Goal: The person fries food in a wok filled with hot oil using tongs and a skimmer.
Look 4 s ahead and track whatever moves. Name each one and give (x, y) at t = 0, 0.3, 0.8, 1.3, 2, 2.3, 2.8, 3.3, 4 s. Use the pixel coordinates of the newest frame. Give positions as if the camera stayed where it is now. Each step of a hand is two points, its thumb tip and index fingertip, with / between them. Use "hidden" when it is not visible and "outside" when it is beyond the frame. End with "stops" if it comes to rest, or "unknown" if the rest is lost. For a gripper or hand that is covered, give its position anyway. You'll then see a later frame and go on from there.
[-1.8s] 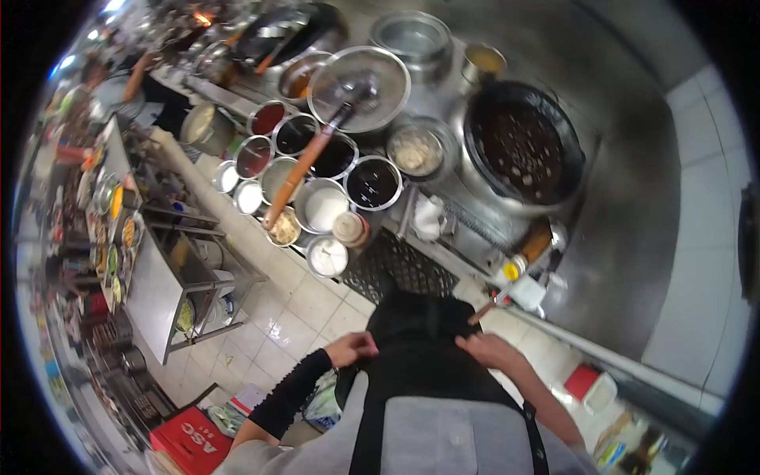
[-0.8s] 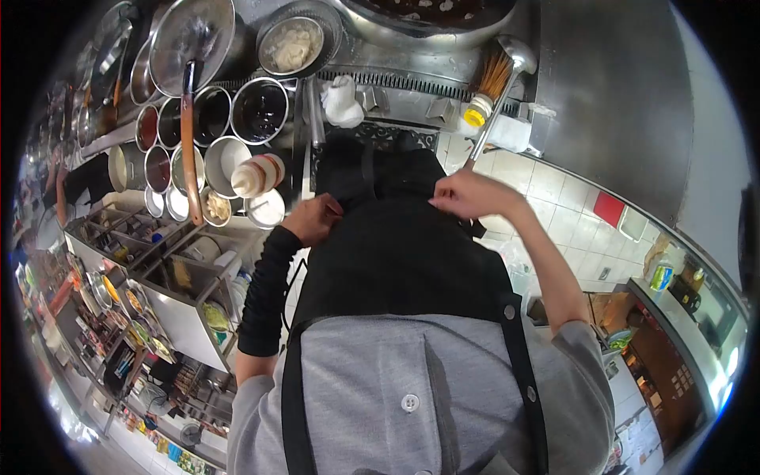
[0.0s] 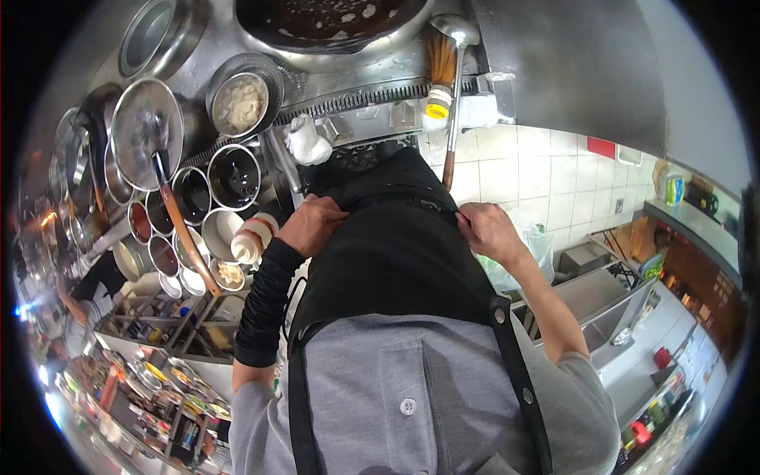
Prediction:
long metal tongs: hidden hidden hidden hidden hidden hidden (519, 181) (569, 141) (539, 105)
left hand: (336, 225)/(346, 215) (336, 211)/(341, 206) (330, 222)/(327, 216) (322, 233)/(327, 231) (317, 269)/(314, 258) (312, 266)/(314, 261) (323, 242)/(322, 244) (332, 241)/(331, 228) (354, 182)/(402, 162)
right hand: (462, 220)/(466, 219) (459, 218)/(460, 211) (466, 200)/(467, 201) (460, 166)/(458, 169) (468, 137)/(468, 136) (477, 134)/(479, 134) (525, 180)/(530, 180) (598, 152)/(595, 156) (579, 145)/(572, 126)

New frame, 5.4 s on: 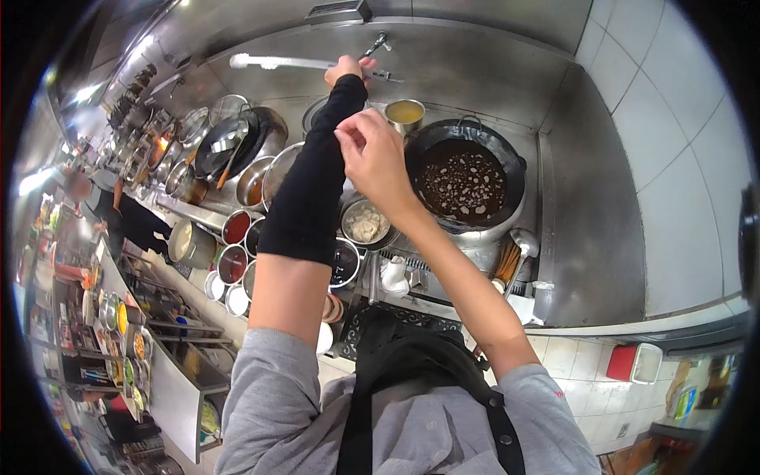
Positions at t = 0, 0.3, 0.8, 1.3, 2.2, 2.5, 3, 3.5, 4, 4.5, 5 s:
long metal tongs: (306, 64) (315, 74) (390, 150) (406, 197) (405, 219) (382, 249) (411, 247) (421, 232) (419, 224) (414, 229) (420, 224)
left hand: (344, 59)/(349, 63) (354, 68)/(355, 65) (418, 180)/(414, 167) (427, 233)/(419, 223) (436, 259)/(435, 250) (418, 294)/(414, 285) (441, 284)/(439, 275) (452, 280)/(450, 271) (455, 274)/(453, 266) stops
right hand: (335, 138)/(341, 130) (329, 280)/(328, 276) (441, 335)/(439, 337) (473, 316)/(468, 311) (462, 323)/(462, 320) (467, 315)/(466, 314) (458, 360)/(456, 360) (489, 394)/(488, 395) (489, 386)/(493, 385) (488, 393)/(489, 388) (490, 396)/(495, 393)

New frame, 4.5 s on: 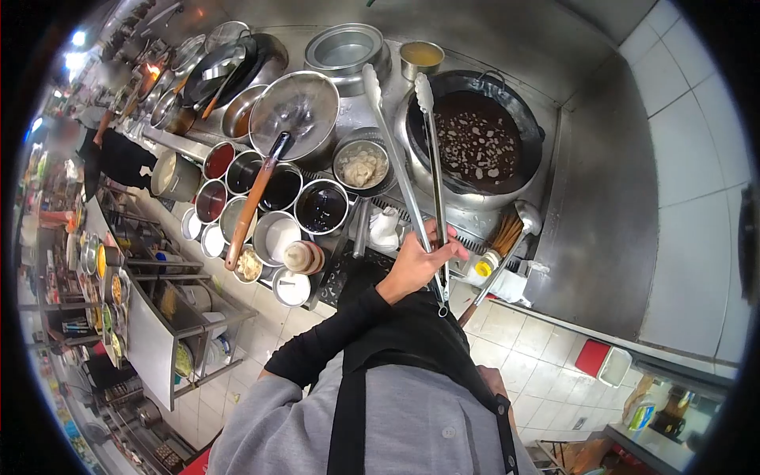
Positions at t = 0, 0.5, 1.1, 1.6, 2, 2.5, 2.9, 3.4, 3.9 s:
long metal tongs: (419, 188) (426, 182) (422, 181) (414, 180) (410, 195) (412, 198) (356, 109) (226, 122) (261, 88)
left hand: (456, 246)/(455, 236) (456, 245)/(454, 238) (452, 242)/(452, 234) (448, 236)/(447, 229) (440, 239)/(440, 232) (446, 263)/(446, 237) (262, 250)/(250, 191) (207, 239)/(205, 224) (222, 240)/(215, 225)
right hand: (466, 374)/(467, 368) (465, 370)/(470, 367) (469, 363)/(474, 357) (475, 360)/(479, 352) (474, 357)/(478, 345) (432, 300)/(434, 265) (367, 165)/(390, 159) (236, 110)/(241, 106) (275, 102)/(292, 91)

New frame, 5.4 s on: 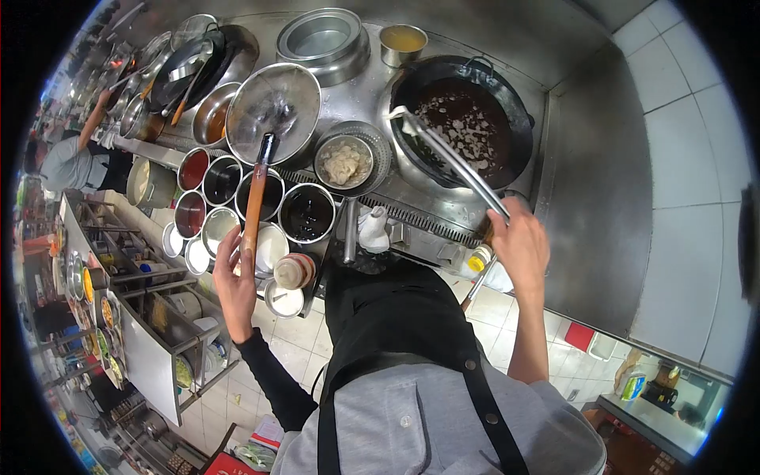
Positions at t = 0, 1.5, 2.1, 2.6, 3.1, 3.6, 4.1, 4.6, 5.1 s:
long metal tongs: (457, 164) (539, 170) (392, 189) (380, 181) (405, 177) (489, 160) (500, 123) (542, 143) (474, 94)
mesh skimmer with wooden handle: (266, 147) (266, 147) (266, 147) (266, 147) (266, 147) (267, 148) (262, 156) (318, 112) (331, 113)
battered food piece: hidden hidden hidden (333, 158) (338, 137) (427, 106) (451, 111) hidden hidden
left hand: (246, 252)/(239, 228) (231, 272)/(219, 253) (347, 314)/(350, 280) (281, 269)/(281, 246) (233, 246)/(227, 232) (252, 277)/(245, 270) (242, 269)/(246, 254) (323, 273)/(316, 244) (353, 266)/(345, 240)
right hand: (497, 215)/(508, 213) (548, 234)/(550, 238) (430, 216)/(438, 209) (420, 205)/(425, 203) (443, 215)/(455, 207) (526, 205)/(536, 205) (527, 146)/(537, 145) (544, 199)/(553, 199) (469, 145)/(479, 145)

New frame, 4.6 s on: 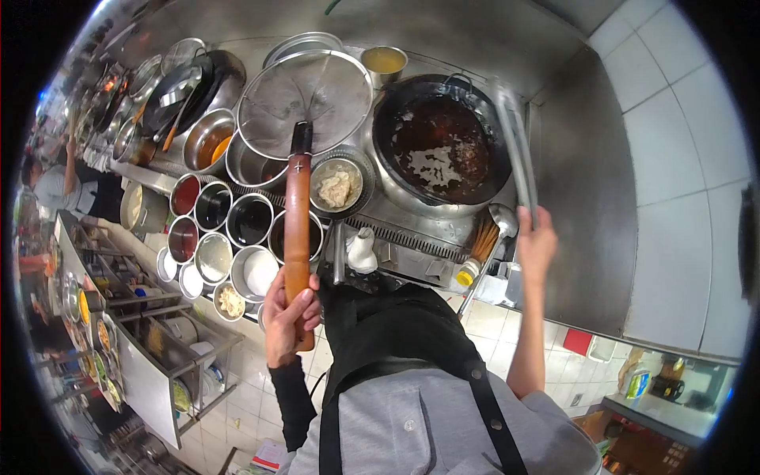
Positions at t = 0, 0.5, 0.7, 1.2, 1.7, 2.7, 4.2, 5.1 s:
long metal tongs: (519, 154) (450, 112) (499, 122) (425, 156) (342, 187) (415, 143) (383, 169) (383, 179)
mesh skimmer with wooden handle: (302, 138) (327, 135) (347, 139) (445, 180) (441, 186) (448, 183) (425, 194) (416, 198)
left hand: (310, 292)/(303, 266) (339, 285)/(330, 261) (352, 285)/(343, 259) (418, 282)/(422, 251) (411, 293)/(414, 276) (417, 293)/(422, 273) (393, 303)/(400, 280) (384, 311)/(392, 286)
right hand: (525, 209)/(534, 208) (449, 162)/(459, 161) (498, 179)/(504, 181) (468, 201)/(479, 193) (380, 188)/(382, 185) (482, 181)/(493, 173) (421, 195)/(439, 191) (432, 202)/(445, 196)

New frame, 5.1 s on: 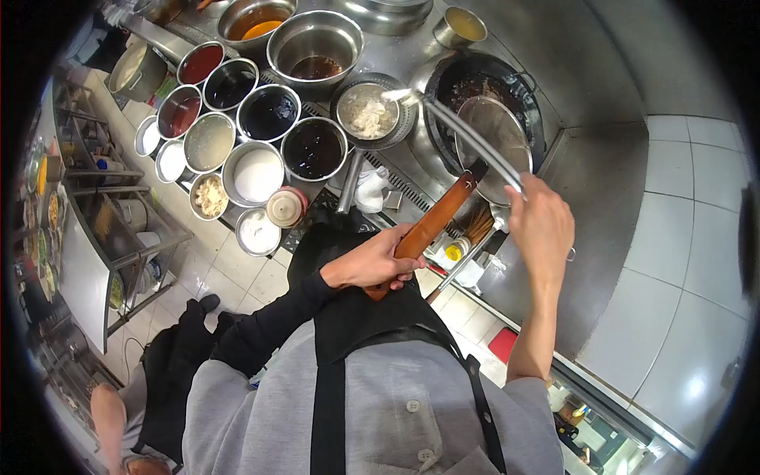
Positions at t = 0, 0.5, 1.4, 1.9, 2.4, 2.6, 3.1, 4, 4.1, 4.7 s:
long metal tongs: (476, 142) (552, 133) (400, 126) (493, 119) (530, 105) (540, 113) (401, 135) (520, 131) (519, 133) (408, 129)
mesh skimmer with wooden handle: (477, 170) (508, 173) (478, 142) (485, 151) (500, 166) (492, 163) (486, 157) (509, 182) (511, 184) (496, 161)
battered food piece: hidden hidden (361, 115) (421, 65) (492, 86) hidden hidden hidden hidden hidden
left hand: (421, 267)/(432, 245) (444, 267)/(451, 240) (424, 245)/(429, 226) (432, 244)/(441, 222) (443, 255)/(449, 236) (438, 254)/(445, 234) (435, 254)/(442, 232) (444, 266)/(454, 245) (445, 268)/(455, 248) (436, 257)/(444, 237)
right hand: (515, 188)/(525, 188) (569, 155)/(574, 160) (435, 149)/(438, 144) (530, 173)/(537, 170) (550, 131)/(559, 135) (552, 138)/(562, 146) (435, 155)/(435, 148) (556, 162)/(562, 158) (550, 157)/(551, 153) (444, 150)/(445, 145)

